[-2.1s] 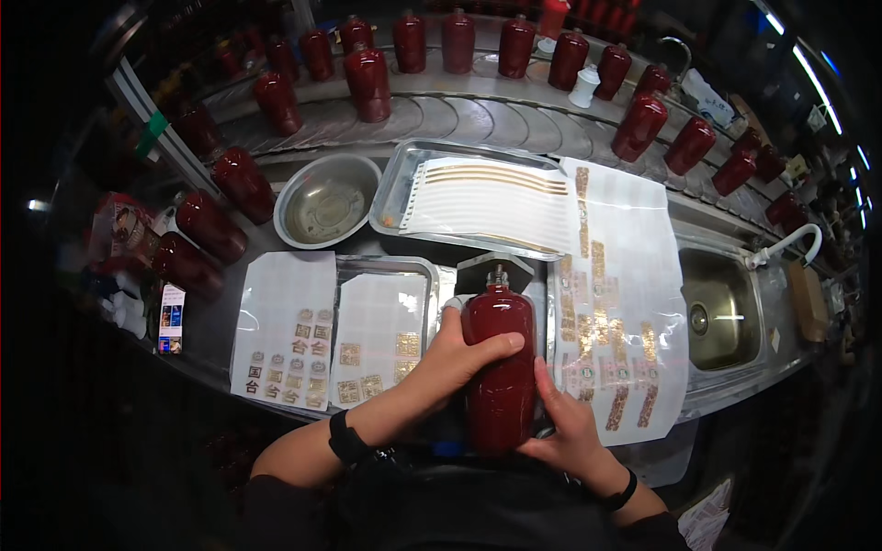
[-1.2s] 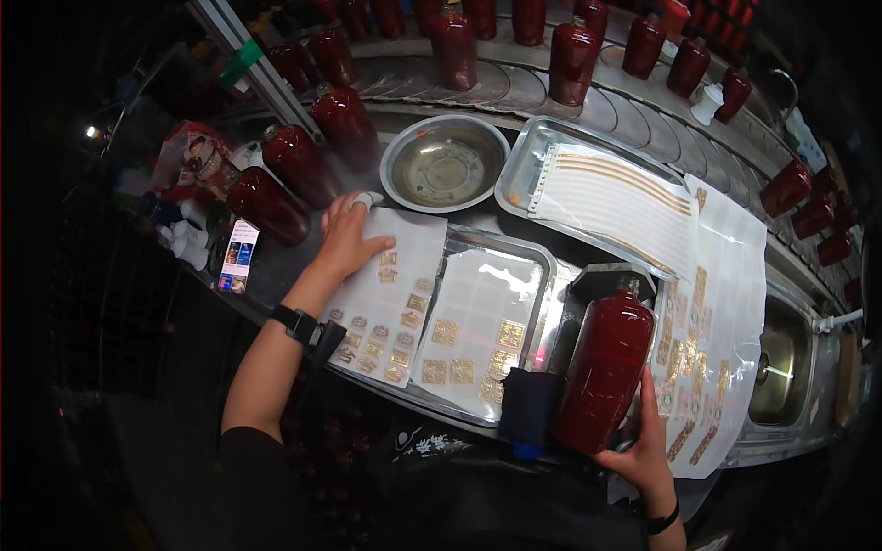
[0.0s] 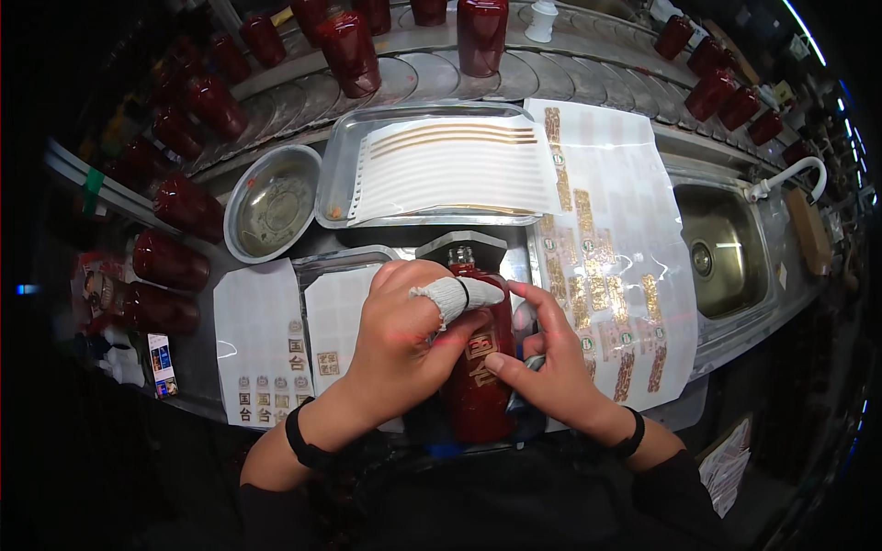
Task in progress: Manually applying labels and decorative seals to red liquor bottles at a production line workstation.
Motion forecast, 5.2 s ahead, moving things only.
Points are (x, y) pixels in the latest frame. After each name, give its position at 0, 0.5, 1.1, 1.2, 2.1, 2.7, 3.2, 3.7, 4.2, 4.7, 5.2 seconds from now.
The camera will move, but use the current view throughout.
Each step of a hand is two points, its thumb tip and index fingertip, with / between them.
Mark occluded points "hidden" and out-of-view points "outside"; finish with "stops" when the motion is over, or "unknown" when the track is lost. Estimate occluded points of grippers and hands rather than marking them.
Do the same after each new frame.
red liquor bottle: (478, 361) (468, 355) (489, 349) (490, 349) (490, 346) (484, 361) (483, 360) (487, 358) (490, 348) (492, 338) (490, 332)
gold character decal: (480, 350) (472, 345) (489, 335) (491, 335) (495, 335) (489, 352) (490, 352) (492, 348) (494, 338) (497, 327) (496, 320)
blue squeegee card: hidden hidden (530, 357) (532, 357) (536, 356) (541, 334) (544, 332) (547, 330) (546, 339) stops
left hand: (472, 320)/(487, 294) (458, 362)/(416, 286) (484, 362)/(440, 276) (487, 361)/(442, 275) unknown
right hand: (489, 361)/(515, 286) (500, 337)/(510, 278) (491, 295)/(510, 257) (495, 293)/(513, 257) (498, 293)/(514, 256) (494, 323)/(507, 273) (493, 320)/(508, 273) (497, 317)/(511, 270) (505, 302)/(515, 260) (503, 291)/(516, 251) (503, 286)/(516, 241)

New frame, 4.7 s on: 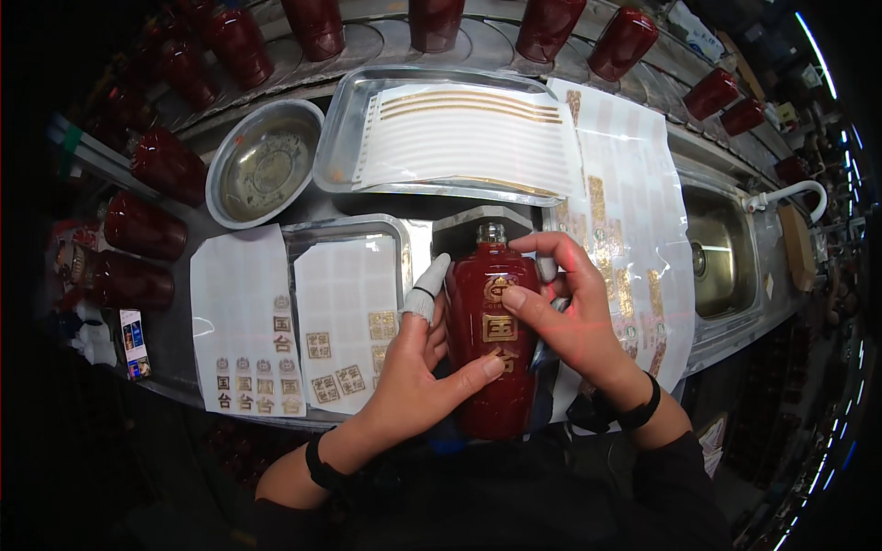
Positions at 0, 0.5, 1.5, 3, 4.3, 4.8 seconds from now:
red liquor bottle: (493, 339) (492, 332) (492, 332) (490, 326) (476, 295) (499, 309)
gold character decal: (499, 328) (499, 321) (498, 321) (501, 308) (480, 274) (498, 287)
blue squeegee card: (547, 350) (547, 345) (547, 345) (555, 231) (532, 319) (591, 325)
right hand: (505, 292)/(517, 252) (505, 287)/(517, 242) (504, 287)/(517, 242) (535, 260)/(533, 220) (518, 328)/(532, 298) (578, 308)/(599, 289)

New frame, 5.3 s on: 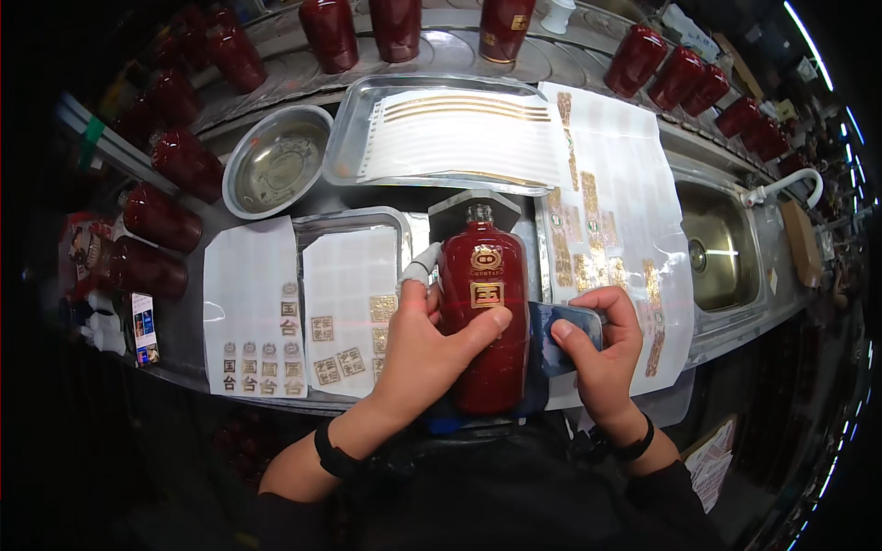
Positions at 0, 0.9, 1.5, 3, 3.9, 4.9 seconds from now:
blue squeegee card: (566, 335) (557, 328) (536, 275) (548, 277) (549, 274) (520, 319)
left hand: (500, 310)/(455, 273) (498, 276)/(462, 242) (472, 249)/(458, 234) (466, 311)/(473, 261) (483, 363)/(497, 318) (457, 314)/(432, 258)
right hand: (559, 323)/(577, 303) (541, 330)/(555, 311) (524, 257)/(537, 243) (536, 260)/(552, 245) (537, 258)/(554, 240) (503, 347)/(514, 320)

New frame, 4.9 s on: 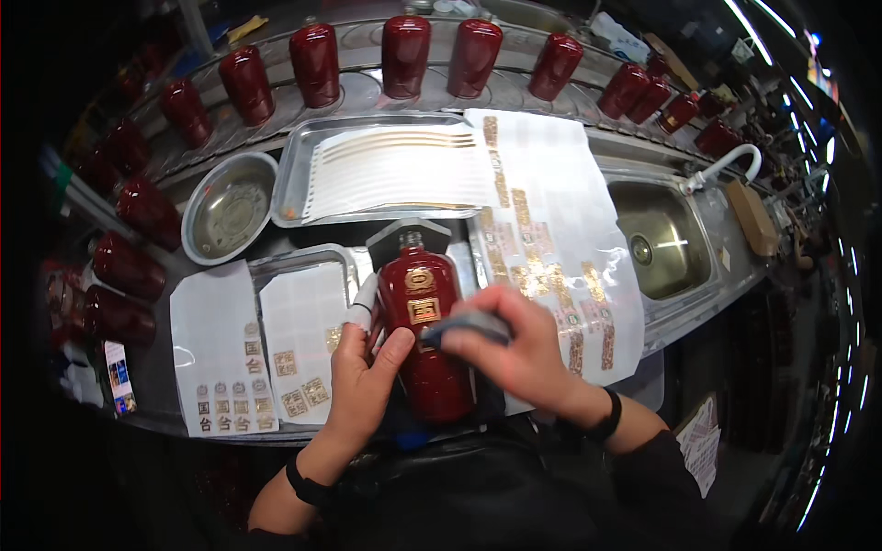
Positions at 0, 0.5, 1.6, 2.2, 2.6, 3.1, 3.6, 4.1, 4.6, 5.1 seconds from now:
gold band decal with green seal: (531, 241) (531, 241) (582, 202) (488, 408) (438, 373) (438, 365) (440, 363) stops
blue squeegee card: (464, 329) (556, 256) (605, 233) (629, 419) (542, 411) (522, 395) hidden hidden hidden hidden
left hand: (408, 332)/(382, 286) (399, 341)/(372, 299) (352, 329)/(340, 292) (431, 418)/(421, 339) (369, 377)/(356, 336) (375, 369)/(366, 329) (418, 373)/(384, 307) (419, 372)/(383, 311) (424, 369)/(383, 302) (431, 363)/(387, 297)
right hand: (453, 357)/(459, 331) (542, 217)/(537, 204) (606, 187)/(611, 189) (615, 345)/(627, 339) (522, 359)/(527, 354) (502, 340)/(505, 333) (465, 356)/(473, 313) (466, 354)/(471, 311) (468, 355)/(472, 311) (472, 347)/(472, 309)

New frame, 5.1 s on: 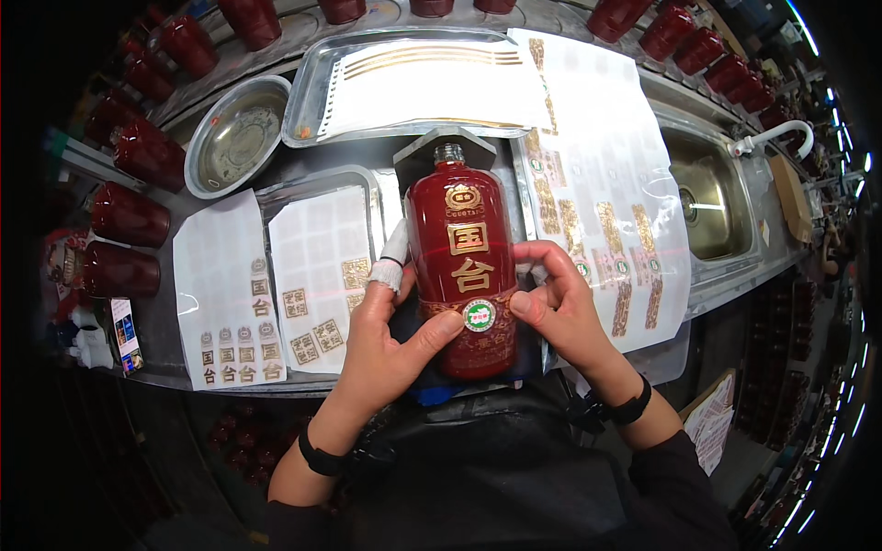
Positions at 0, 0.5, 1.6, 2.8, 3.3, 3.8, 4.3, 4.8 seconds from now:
left hand: (461, 317)/(411, 232) (459, 316)/(414, 236) (461, 317)/(415, 229) (463, 320)/(418, 238) (465, 318)/(419, 237) (471, 318)/(422, 233) (467, 338)/(410, 243) (458, 339)/(405, 249)
right hand: (510, 299)/(511, 252) (510, 298)/(512, 251) (505, 311)/(514, 254) (512, 306)/(515, 251) (508, 299)/(515, 253) (508, 298)/(514, 251) (504, 328)/(521, 263) (503, 328)/(520, 263)

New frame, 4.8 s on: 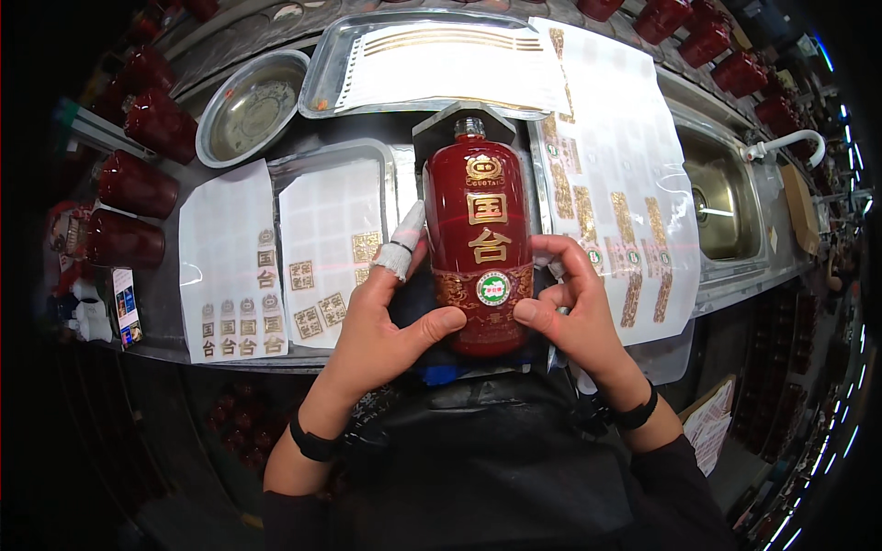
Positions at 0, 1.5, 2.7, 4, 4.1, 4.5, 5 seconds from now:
red liquor bottle: (480, 242) (480, 239) (470, 235) (467, 236) (461, 232) (458, 237) (465, 241)
gold character decal: (487, 208) (497, 203) (478, 200) (467, 200) (459, 196) (457, 202) (457, 194)
gold band decal with green seal: (492, 288) (496, 285) (483, 278) (474, 279) (466, 277) (462, 279) (458, 278)
blue squeegee card: hidden (529, 280) (520, 332) (559, 329) (547, 334) (525, 301) (536, 372)
left hand: (465, 315)/(415, 222) (498, 303)/(441, 228) (449, 310)/(410, 232) (450, 316)/(411, 242) (446, 312)/(402, 242) (472, 371)/(424, 246) (472, 346)/(434, 233)
right hand: (512, 306)/(530, 243) (526, 279)/(524, 243) (533, 354)/(514, 343) (548, 310)/(568, 293) (537, 321)/(561, 301) (524, 283)/(545, 264) (529, 358)/(491, 297)

